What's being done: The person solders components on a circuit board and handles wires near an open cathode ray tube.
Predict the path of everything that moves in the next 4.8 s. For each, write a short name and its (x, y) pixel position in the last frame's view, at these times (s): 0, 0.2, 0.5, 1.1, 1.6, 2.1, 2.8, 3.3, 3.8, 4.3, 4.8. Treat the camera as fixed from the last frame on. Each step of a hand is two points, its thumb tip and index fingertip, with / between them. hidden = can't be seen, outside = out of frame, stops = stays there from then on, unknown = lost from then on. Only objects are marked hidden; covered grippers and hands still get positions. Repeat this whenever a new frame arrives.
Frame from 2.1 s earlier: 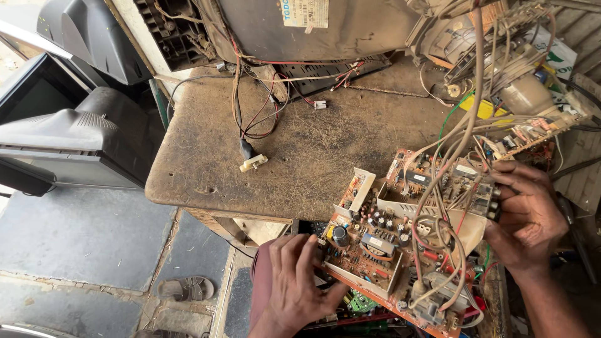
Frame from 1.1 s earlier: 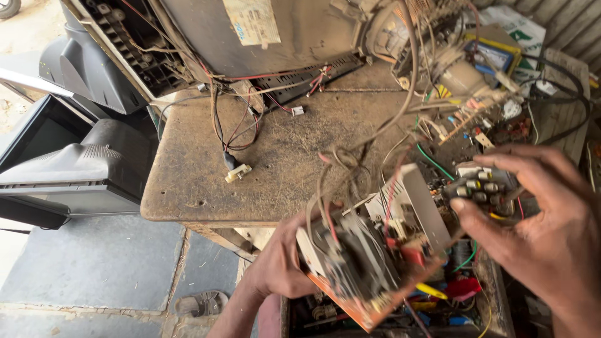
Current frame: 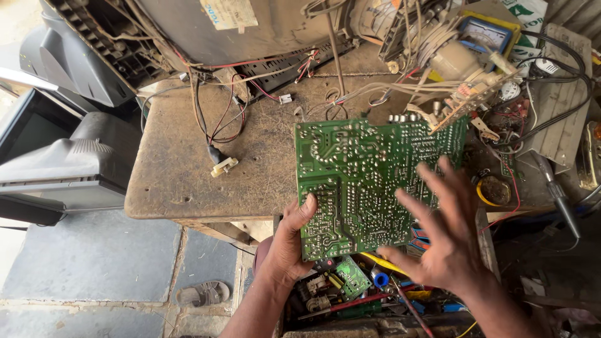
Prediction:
large green circuit board: (376, 183) (372, 180) (370, 171) (373, 172) (374, 173) (374, 171) (372, 172) (368, 162) (369, 157) (373, 161) (362, 158)
left hand: (312, 197)/(334, 187) (315, 195)/(330, 183) (314, 185)/(335, 179) (314, 185)/(333, 175) (315, 184)/(336, 176) (314, 183)/(334, 174) (315, 181)/(332, 173) (319, 181)/(286, 177) (318, 170)/(315, 167) (358, 227)/(278, 172) (323, 253)/(263, 221)
right hand: (381, 248)/(402, 192) (376, 247)/(391, 191) (379, 238)/(393, 182) (376, 205)/(388, 190) (380, 204)/(390, 190) (368, 203)/(387, 189) (387, 235)/(390, 200) (393, 219)/(387, 189) (381, 225)/(391, 186) (377, 230)/(407, 187) (432, 243)/(458, 222)

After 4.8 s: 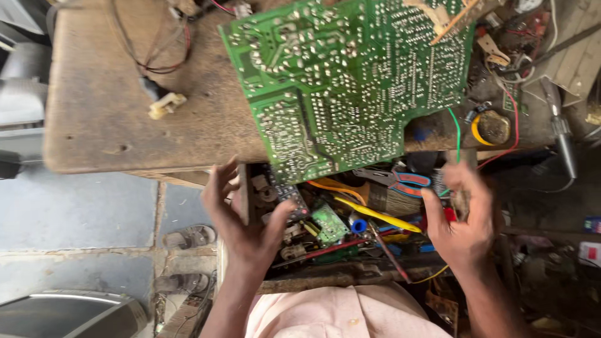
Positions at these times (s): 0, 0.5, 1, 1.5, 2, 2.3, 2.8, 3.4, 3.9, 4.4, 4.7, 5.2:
pointed probe with yellow wire: (390, 253) (383, 239) (564, 190) (576, 133) (548, 122) (549, 127) (473, 210) (370, 173) (368, 170) (370, 170) (375, 166) (375, 165)
left hand: (295, 205)/(214, 170) (290, 213)/(261, 191) (280, 209)/(263, 197) unknown
right hand: (425, 189)/(460, 164) (382, 255)/(394, 244) (544, 208)/(539, 182) (530, 134)/(540, 121) (512, 124)/(526, 115) (512, 124)/(530, 114) (454, 189)/(461, 174) (367, 172)/(371, 158) (365, 169)/(365, 158) (368, 170)/(371, 155) (373, 169)/(377, 151) (378, 165)/(379, 152)

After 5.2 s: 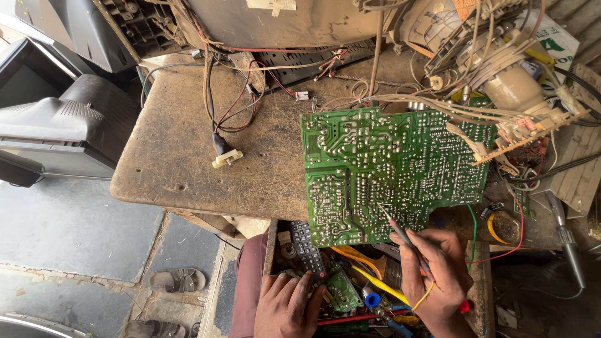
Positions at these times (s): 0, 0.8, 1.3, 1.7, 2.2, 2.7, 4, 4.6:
pointed probe with yellow wire: (406, 241) (366, 324) stops
blue spool of solder wire: (371, 299) (371, 299) (372, 296) (382, 298) (376, 293) (355, 298) (329, 242) (329, 228)
soldering iron: (566, 238) (566, 238) (566, 238) (566, 238) (566, 238) (566, 238) (585, 305) (480, 262)
left hand: (320, 290)/(310, 273) (320, 285)/(314, 267) (322, 290)/(315, 272) (377, 309)/(381, 287) (371, 293)/(385, 280) (365, 303)/(364, 291) (349, 246)/(349, 226) (346, 236)/(345, 212)
right hand: (408, 242)/(410, 230) (425, 294)/(424, 283) (384, 296)/(374, 287) (393, 309)/(394, 306) (394, 301)/(397, 285) (383, 311)/(385, 303) (595, 307)/outside (514, 292)/(511, 269)

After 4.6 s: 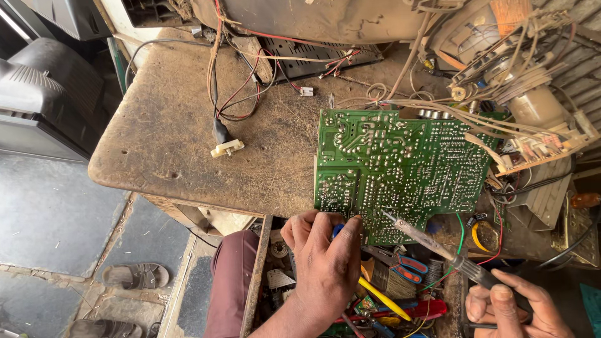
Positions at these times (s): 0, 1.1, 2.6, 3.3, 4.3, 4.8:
blue spool of solder wire: (338, 231) (343, 227) (345, 232) (348, 227) (349, 223) (343, 236)
soldering iron: (470, 269) (465, 263) (461, 267) (439, 266) (432, 268) (434, 269)
left hand: (356, 240)/(358, 216) (358, 234)/(362, 213) (361, 237)/(366, 216) (363, 235)/(369, 213) (364, 230)/(370, 210) (362, 239)/(366, 223)
right hand: (497, 297)/(495, 275) (489, 280)/(490, 266) (493, 292)/(489, 279) (464, 286)/(460, 275) (448, 285)/(445, 271) (454, 288)/(450, 274)

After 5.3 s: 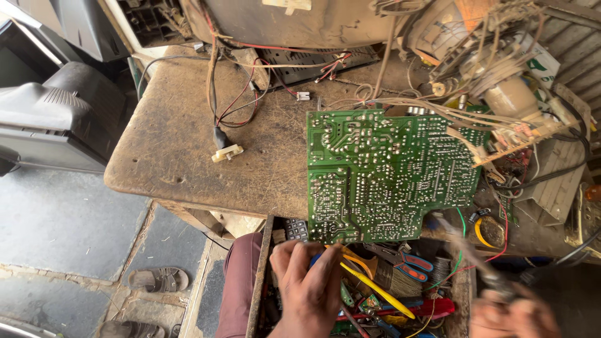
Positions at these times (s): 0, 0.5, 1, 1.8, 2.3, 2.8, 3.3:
blue spool of solder wire: (316, 260) (310, 281) (305, 298) hidden hidden hidden (359, 331)
soldering iron: (491, 277) (599, 298) (548, 252) stops
wire cutter with red and blue handles: (401, 260) (401, 260) (401, 260) (413, 284) (409, 292) (424, 280) (416, 233)
left hand: (340, 260)/(338, 243) (303, 287)/(306, 274) (318, 296)/(318, 280) (360, 333)/(352, 292) (385, 325)/(382, 300) (375, 280)/(378, 265) (377, 221)/(404, 204)
right hand: (518, 298)/(499, 281) outside (538, 275)/(544, 274) (415, 298)/(417, 289) (390, 311)/(402, 296) (417, 292)/(428, 263) (420, 245)/(428, 207)

